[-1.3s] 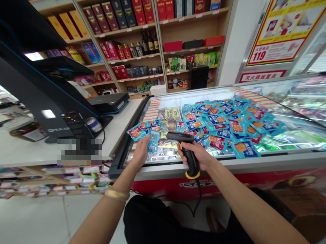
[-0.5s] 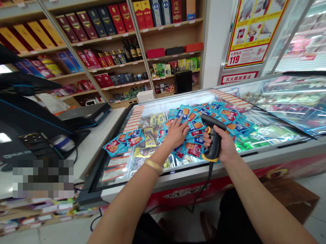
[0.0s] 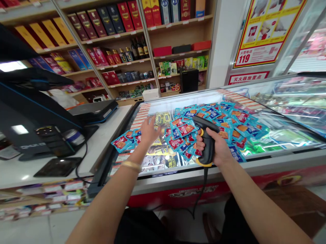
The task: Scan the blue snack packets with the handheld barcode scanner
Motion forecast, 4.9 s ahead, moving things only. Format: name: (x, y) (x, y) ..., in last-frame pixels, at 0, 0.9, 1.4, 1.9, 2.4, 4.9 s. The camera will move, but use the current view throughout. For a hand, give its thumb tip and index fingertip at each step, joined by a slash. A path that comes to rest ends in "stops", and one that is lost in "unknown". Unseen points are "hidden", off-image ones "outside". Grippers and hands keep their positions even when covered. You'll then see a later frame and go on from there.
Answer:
black and yellow barcode scanner: (208, 139) (182, 157) (182, 160) (186, 154) (221, 136) (181, 156)
blue snack packet: (138, 132) (152, 139) (152, 137) (152, 134) (191, 115) hidden
blue snack packet with red label: (138, 139) (138, 139) (138, 139) (138, 139) (138, 139) (152, 138)
left hand: (159, 127)/(154, 117) (148, 133)/(149, 140) unknown
right hand: (205, 128)/(201, 133) (175, 147)/(174, 153) (171, 150)/(173, 156) (180, 143)/(179, 149) (219, 125)/(215, 129) (176, 146)/(174, 151)

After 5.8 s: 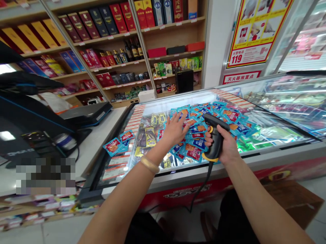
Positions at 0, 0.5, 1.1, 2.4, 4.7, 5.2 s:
black and yellow barcode scanner: (216, 136) (181, 151) (181, 154) (184, 153) (170, 166) (167, 167)
blue snack packet with red label: (126, 136) (128, 136) (140, 140) (151, 139) hidden hidden
blue snack packet with red label: (113, 146) (113, 146) (113, 146) (113, 146) (135, 150) (133, 149)
left hand: (189, 125)/(188, 114) (140, 139)/(133, 132) (142, 143)/(144, 141) (153, 143)/(154, 138) (129, 149)/(138, 148) (129, 148)/(138, 147)
right hand: (215, 125)/(211, 129) (178, 142)/(175, 146) (176, 145)/(173, 149) (181, 143)/(178, 147) (161, 159)/(161, 163) (157, 161)/(161, 167)

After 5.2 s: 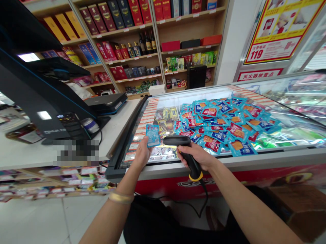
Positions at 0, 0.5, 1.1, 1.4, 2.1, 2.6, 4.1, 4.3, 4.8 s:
black and yellow barcode scanner: (186, 153) (202, 146) (245, 135) (242, 135) (198, 148) (194, 153) (243, 140) (247, 140) (239, 133)
blue snack packet with red label: (153, 135) (158, 126) (196, 116) (197, 116) hidden hidden hidden hidden hidden
blue snack packet: (144, 140) (144, 140) (144, 140) (144, 140) (158, 136) (160, 137) (199, 113) (202, 116) hidden
pile of blue snack packets: (227, 123) (227, 123) (227, 123) (227, 123) (227, 123) (227, 123) (227, 123) (227, 123) (221, 119)
left hand: (148, 134)/(155, 135) (158, 131)/(161, 123) (208, 118)/(201, 110) (191, 121)/(186, 108) (151, 132)/(157, 131) (152, 133)/(159, 132) (210, 118)/(210, 109) (210, 122)/(208, 110) (210, 147)/(205, 123)
right hand: (177, 147)/(179, 153) (197, 136)/(193, 141) (245, 126)/(237, 129) (242, 126)/(235, 128) (192, 139)/(190, 144) (185, 145)/(184, 150) (243, 130)/(235, 132) (248, 130)/(240, 132) (236, 124)/(233, 128)

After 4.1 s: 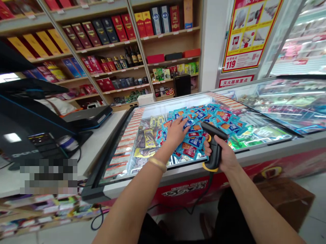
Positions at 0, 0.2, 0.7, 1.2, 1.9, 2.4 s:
black and yellow barcode scanner: (214, 145) (218, 145) (213, 139) (207, 133) (212, 137) (211, 142)
pile of blue snack packets: (203, 127) (203, 127) (198, 127) (197, 124) (197, 125) (199, 130)
left hand: (189, 126)/(189, 118) (189, 130)/(187, 119) (192, 154)/(185, 131) (189, 144)/(182, 125) (185, 141)/(175, 124) (170, 145)/(171, 146)
right hand: (213, 136)/(208, 138) (217, 136)/(213, 138) (210, 130)/(208, 134) (204, 125)/(203, 130) (211, 130)/(208, 133) (208, 133)/(206, 136)

